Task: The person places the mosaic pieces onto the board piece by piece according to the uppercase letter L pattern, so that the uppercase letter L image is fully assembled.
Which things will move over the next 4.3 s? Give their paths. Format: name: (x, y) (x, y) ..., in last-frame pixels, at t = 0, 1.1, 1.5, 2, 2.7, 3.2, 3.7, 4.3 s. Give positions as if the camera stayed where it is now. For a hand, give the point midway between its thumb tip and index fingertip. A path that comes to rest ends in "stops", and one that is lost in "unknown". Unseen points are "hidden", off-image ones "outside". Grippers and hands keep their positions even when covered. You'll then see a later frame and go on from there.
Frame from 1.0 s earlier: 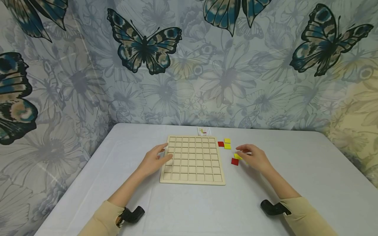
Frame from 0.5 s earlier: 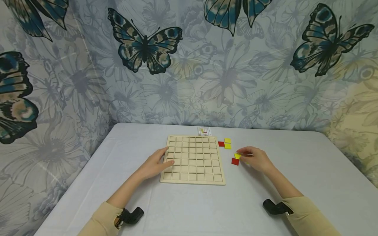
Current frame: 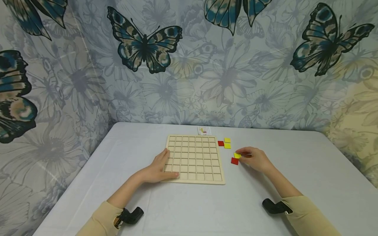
yellow square mosaic tile: (237, 155) (238, 155) (238, 154) (233, 152) (216, 151) (204, 149) (193, 144) (186, 143)
right hand: (243, 156) (244, 157) (244, 155) (239, 153) (222, 151) (209, 149) (198, 145) (191, 144)

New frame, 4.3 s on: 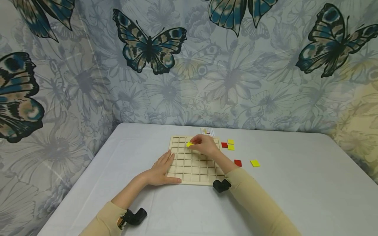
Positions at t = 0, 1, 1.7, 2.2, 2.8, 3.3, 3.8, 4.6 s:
right hand: (195, 145) (194, 145) (194, 146) (200, 144) (212, 145) (221, 146) (229, 147) (236, 148)

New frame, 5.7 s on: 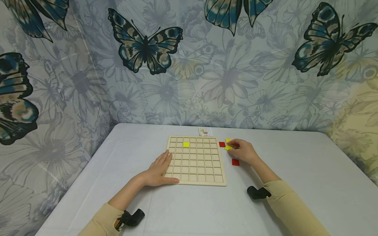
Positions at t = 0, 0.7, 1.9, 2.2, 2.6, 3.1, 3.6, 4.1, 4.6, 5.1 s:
yellow square mosaic tile: (229, 147) (229, 148) (207, 147) (201, 147) (195, 150) (191, 150) (188, 151) stops
right hand: (234, 148) (234, 148) (212, 147) (207, 148) (200, 151) (195, 151) (192, 152) (191, 152) (193, 151) (202, 149)

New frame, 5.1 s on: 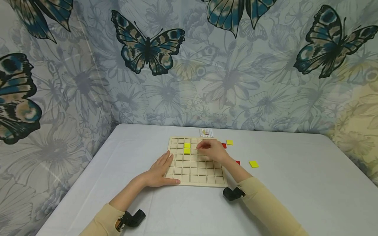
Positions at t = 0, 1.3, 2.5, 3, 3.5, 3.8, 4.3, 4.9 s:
yellow square mosaic tile: (230, 142) (230, 142) (230, 144) (231, 145) (231, 145) (230, 145) (224, 148) (215, 152)
right hand: (203, 150) (232, 142) (235, 144) (236, 145) (236, 145) (235, 145) (229, 149) (219, 153)

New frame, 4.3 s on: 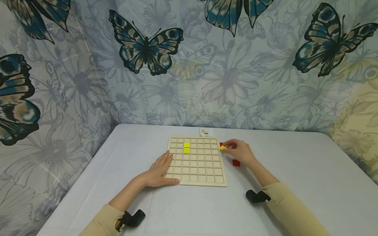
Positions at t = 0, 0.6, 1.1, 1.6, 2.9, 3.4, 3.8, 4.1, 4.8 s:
yellow square mosaic tile: (223, 147) (214, 151) (206, 153) (195, 155) (186, 158) stops
right hand: (228, 148) (219, 152) (210, 154) (198, 157) (192, 159) (193, 158) (200, 158) (209, 157) (233, 158)

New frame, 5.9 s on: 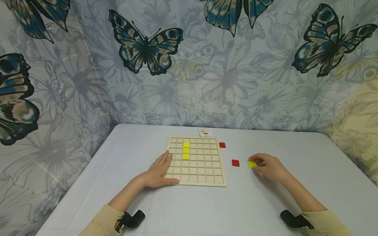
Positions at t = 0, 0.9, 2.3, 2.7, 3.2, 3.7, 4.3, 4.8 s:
yellow square mosaic tile: (252, 164) (251, 165) (236, 165) (222, 164) (206, 162) (195, 160) (188, 162) (185, 164)
right hand: (257, 166) (257, 167) (242, 166) (229, 165) (213, 163) (200, 162) (194, 164) (191, 165)

